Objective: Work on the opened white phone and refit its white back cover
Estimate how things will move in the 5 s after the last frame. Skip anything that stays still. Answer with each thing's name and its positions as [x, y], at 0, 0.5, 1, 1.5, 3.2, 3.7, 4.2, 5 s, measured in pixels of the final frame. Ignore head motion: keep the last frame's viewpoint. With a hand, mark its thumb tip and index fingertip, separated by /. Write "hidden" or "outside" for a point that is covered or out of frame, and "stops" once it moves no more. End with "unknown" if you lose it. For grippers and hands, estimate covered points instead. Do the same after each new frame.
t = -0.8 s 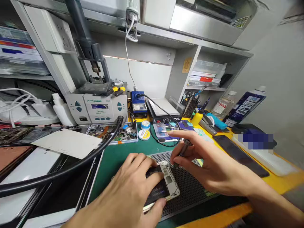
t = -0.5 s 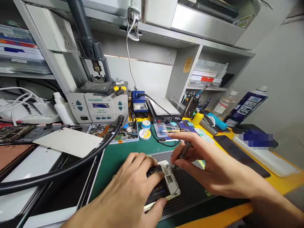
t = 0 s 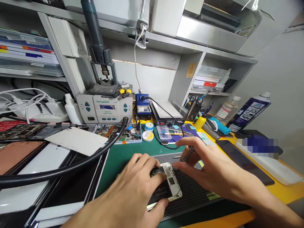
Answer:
precision screwdriver: [188, 155] [188, 156] [187, 160] [187, 163] [186, 163] [184, 139] [178, 140] [176, 146]
opened white phone: [158, 188] [156, 188] [155, 188] [155, 188] [155, 189] [155, 188] [154, 189] [151, 190]
left hand: [164, 200]/[169, 183] [164, 199]/[167, 185] [164, 201]/[167, 188] [165, 201]/[168, 187] [164, 202]/[167, 187] [164, 201]/[167, 186] [163, 193]/[164, 182] [152, 166]/[154, 173]
right hand: [182, 165]/[176, 145] [182, 167]/[177, 147] [183, 165]/[178, 151] [184, 169]/[179, 157] [187, 171]/[178, 151] [182, 143]/[184, 133] [174, 144]/[177, 135] [175, 146]/[177, 132]

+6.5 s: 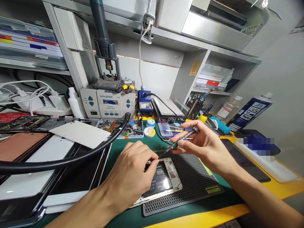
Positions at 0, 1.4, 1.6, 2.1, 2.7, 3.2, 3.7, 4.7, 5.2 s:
precision screwdriver: [181, 140] [182, 141] [182, 141] [182, 141] [182, 141] [182, 142] [183, 142] [197, 168] [197, 175]
left hand: [155, 158]/[159, 163] [155, 158]/[158, 163] [155, 158]/[159, 162] [155, 159]/[158, 164] [157, 159]/[158, 165] [154, 158]/[157, 164] [155, 158]/[156, 166] [162, 183]/[170, 183] [163, 187]/[170, 184]
right hand: [180, 140]/[184, 128] [180, 141]/[185, 130] [180, 141]/[184, 130] [180, 141]/[184, 130] [180, 142]/[184, 130] [181, 143]/[184, 130] [181, 143]/[184, 130] [202, 178]/[184, 161] unknown

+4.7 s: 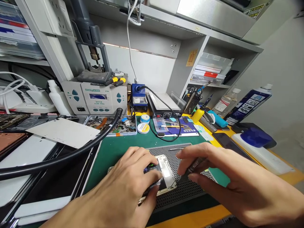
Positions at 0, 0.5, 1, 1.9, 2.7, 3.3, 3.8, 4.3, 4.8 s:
precision screwdriver: [192, 168] [192, 175] [192, 181] [191, 182] [198, 183] [199, 187] [177, 129] [173, 134] [171, 136]
opened white phone: [148, 178] [148, 178] [147, 178] [139, 187] [139, 187] [139, 187] [139, 195] [142, 187] [139, 188]
left hand: [154, 184]/[163, 184] [154, 188]/[162, 185] [155, 191]/[162, 187] [154, 199]/[164, 193] [155, 198]/[164, 193] [155, 199]/[165, 193] [147, 170]/[154, 169] [141, 155]/[146, 157] [145, 157]/[146, 155]

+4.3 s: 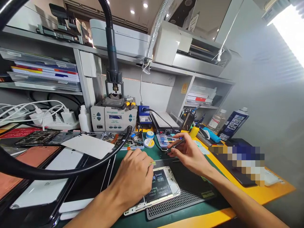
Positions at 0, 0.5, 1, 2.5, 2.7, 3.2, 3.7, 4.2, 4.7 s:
precision screwdriver: [175, 146] [174, 147] [174, 149] [178, 147] [182, 147] [189, 165] [187, 170] [187, 171] [187, 180]
opened white phone: [154, 188] [152, 189] [152, 188] [152, 189] [152, 189] [157, 184] [158, 183] [157, 183] [153, 186]
left hand: [151, 164]/[154, 167] [154, 165]/[155, 164] [156, 163]/[156, 169] [160, 152]/[160, 165] [158, 150]/[158, 163] [159, 173]/[160, 180] [160, 176]/[160, 183] [160, 177]/[159, 183] [158, 180]/[159, 174]
right hand: [171, 148]/[174, 139] [173, 147]/[177, 138] [173, 148]/[177, 138] [178, 148]/[181, 137] [181, 150]/[183, 137] [188, 174]/[181, 154] [188, 179]/[178, 161] [187, 180]/[178, 163] [186, 187]/[184, 175]

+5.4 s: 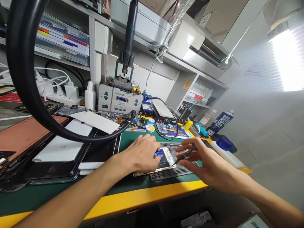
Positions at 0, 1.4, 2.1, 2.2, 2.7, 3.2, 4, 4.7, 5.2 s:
precision screwdriver: [184, 155] hidden [178, 160] stops

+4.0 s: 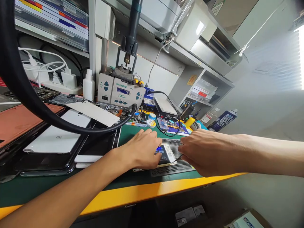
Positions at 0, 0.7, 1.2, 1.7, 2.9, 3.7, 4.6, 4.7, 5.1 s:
right hand: [191, 158]/[198, 163] [185, 159]/[194, 161] [188, 158]/[186, 159] [185, 156]/[195, 164] [191, 158]/[194, 163] [193, 159]/[203, 165] [197, 162]/[208, 167] [194, 161]/[203, 173] [194, 161]/[206, 159]

